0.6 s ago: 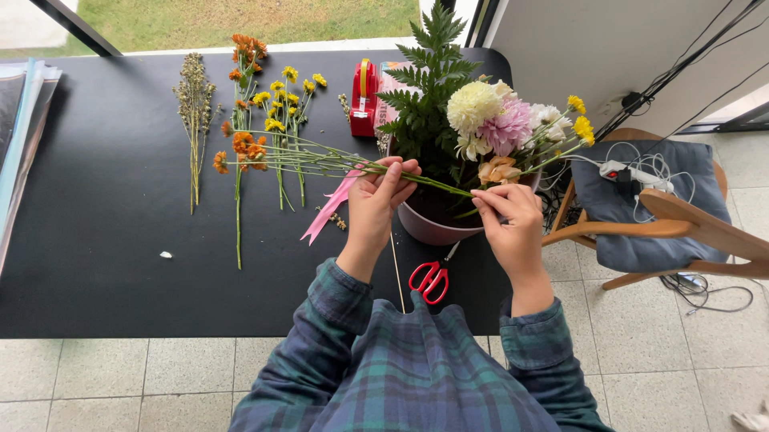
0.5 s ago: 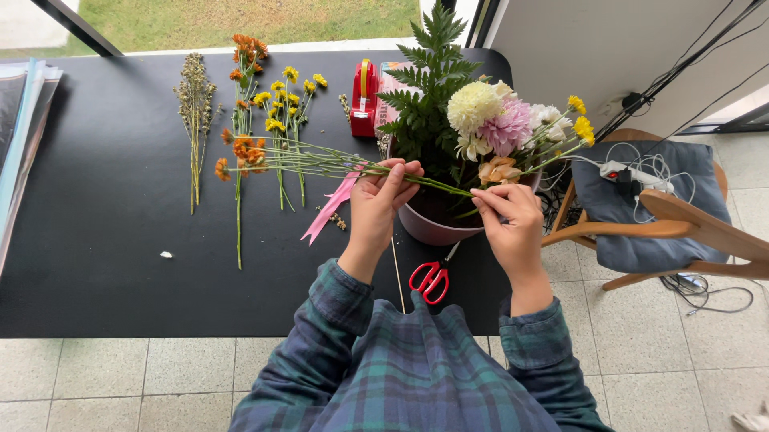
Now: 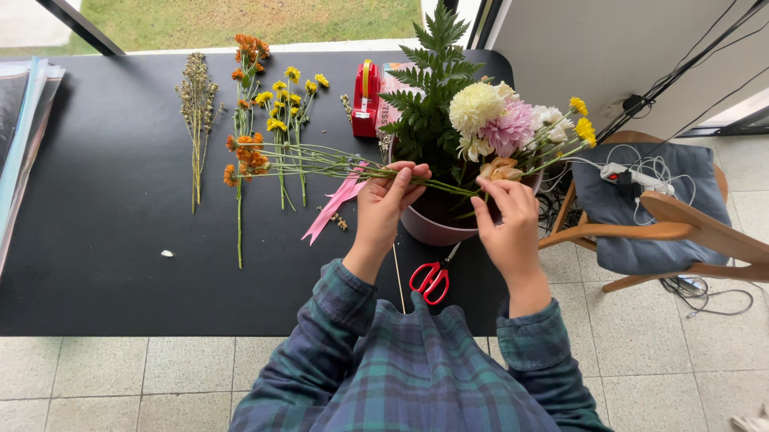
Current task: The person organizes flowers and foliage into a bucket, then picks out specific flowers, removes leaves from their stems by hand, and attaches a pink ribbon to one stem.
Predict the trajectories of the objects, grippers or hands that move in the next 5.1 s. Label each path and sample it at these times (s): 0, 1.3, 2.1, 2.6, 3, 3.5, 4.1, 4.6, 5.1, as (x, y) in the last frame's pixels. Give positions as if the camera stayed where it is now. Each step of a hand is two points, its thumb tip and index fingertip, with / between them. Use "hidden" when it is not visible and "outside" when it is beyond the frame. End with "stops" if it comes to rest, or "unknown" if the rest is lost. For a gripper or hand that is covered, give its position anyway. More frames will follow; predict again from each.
orange chrysanthemum sprig: (334, 164) (350, 164) (349, 171) (340, 169) (337, 172) (328, 181) (330, 184) (325, 186) (323, 189)
left hand: (407, 170)/(413, 164) (426, 175)/(427, 170) (415, 174)/(418, 170) (414, 178)/(417, 171) (413, 179)/(417, 174) (419, 186)/(425, 172) (431, 195)/(434, 177) (428, 198)/(431, 177) (414, 194)/(417, 174)
right hand: (472, 197)/(475, 184) (471, 193)/(468, 190) (465, 202)/(478, 173) (477, 197)/(482, 182) (471, 199)/(473, 197) (454, 203)/(458, 195) (439, 199)/(444, 201) (441, 200)/(441, 201) (453, 194)/(455, 195)

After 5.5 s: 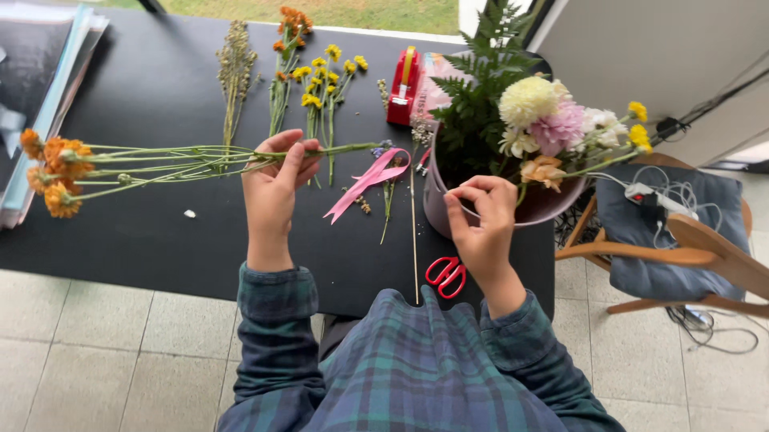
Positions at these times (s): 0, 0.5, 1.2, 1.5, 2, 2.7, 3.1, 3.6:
orange chrysanthemum sprig: (198, 161) (190, 174) (247, 109) (266, 99) stops
left hand: (303, 147)/(304, 134) (276, 201)/(274, 201) (271, 160)/(261, 163) (286, 151)/(276, 149) (294, 145)/(284, 146) (327, 161)/(309, 163) (478, 165)/(475, 163) (487, 198)/(470, 192)
right hand: (448, 192)/(454, 195) (393, 208)/(396, 206) (355, 207)/(353, 203) (314, 189)/(309, 184) (308, 174)/(307, 171) (354, 182)/(352, 174) (471, 221)/(466, 216) (561, 210)/(559, 201)

